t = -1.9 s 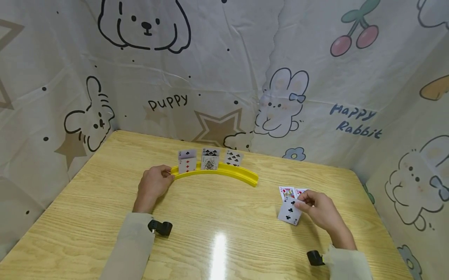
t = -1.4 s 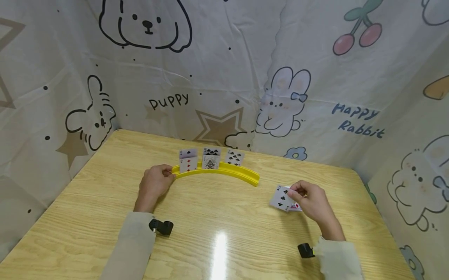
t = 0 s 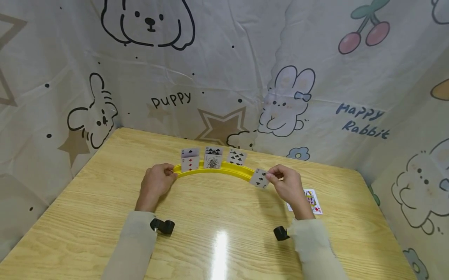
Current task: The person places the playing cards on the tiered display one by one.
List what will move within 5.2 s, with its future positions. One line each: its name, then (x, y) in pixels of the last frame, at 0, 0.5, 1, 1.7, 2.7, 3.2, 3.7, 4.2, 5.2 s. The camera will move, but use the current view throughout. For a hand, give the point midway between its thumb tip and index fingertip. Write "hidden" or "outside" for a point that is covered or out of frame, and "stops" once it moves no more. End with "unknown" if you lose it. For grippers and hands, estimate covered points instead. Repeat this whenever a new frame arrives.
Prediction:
three of clubs playing card: (260, 179) (252, 175) (242, 171) (235, 166) stops
right hand: (265, 174) (256, 169) (247, 166) (239, 163) (236, 164) (241, 165) (248, 170) (255, 175) (269, 183)

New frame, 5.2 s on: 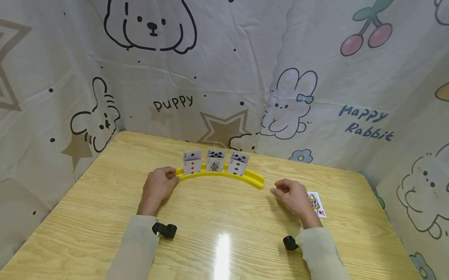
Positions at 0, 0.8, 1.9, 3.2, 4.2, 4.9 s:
jack of diamonds playing card: (295, 201) (295, 201) (297, 202) (294, 206) (286, 192) (275, 174)
right hand: (272, 186) (287, 192) (293, 191) (292, 194) (287, 182) (281, 169)

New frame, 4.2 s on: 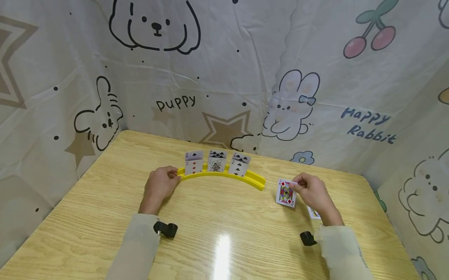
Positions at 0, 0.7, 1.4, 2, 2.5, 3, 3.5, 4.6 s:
jack of diamonds playing card: (287, 193) (277, 175) (264, 168) stops
right hand: (289, 183) (282, 170) (270, 164) (267, 164) (265, 165) (265, 165) (267, 165) (284, 176)

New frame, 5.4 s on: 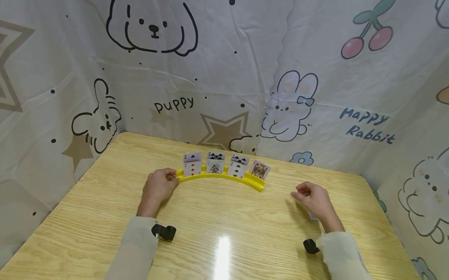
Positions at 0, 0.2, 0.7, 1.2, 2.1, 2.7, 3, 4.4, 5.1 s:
queen of hearts playing card: (312, 215) (312, 215) (312, 215) (315, 207) (315, 205) (314, 207) (314, 209) (313, 210) (308, 206)
right hand: (292, 190) (295, 192) (301, 197) (309, 197) (312, 197) (312, 198) (312, 199) (314, 195) (312, 191)

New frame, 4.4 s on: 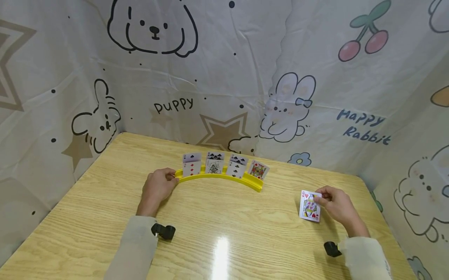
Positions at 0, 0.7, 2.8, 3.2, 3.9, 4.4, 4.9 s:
queen of hearts playing card: (310, 206) (306, 201) (278, 187) (273, 185) (265, 180) (259, 176) (257, 176)
right hand: (312, 195) (310, 191) (284, 181) (278, 180) (270, 176) (265, 172) (263, 173)

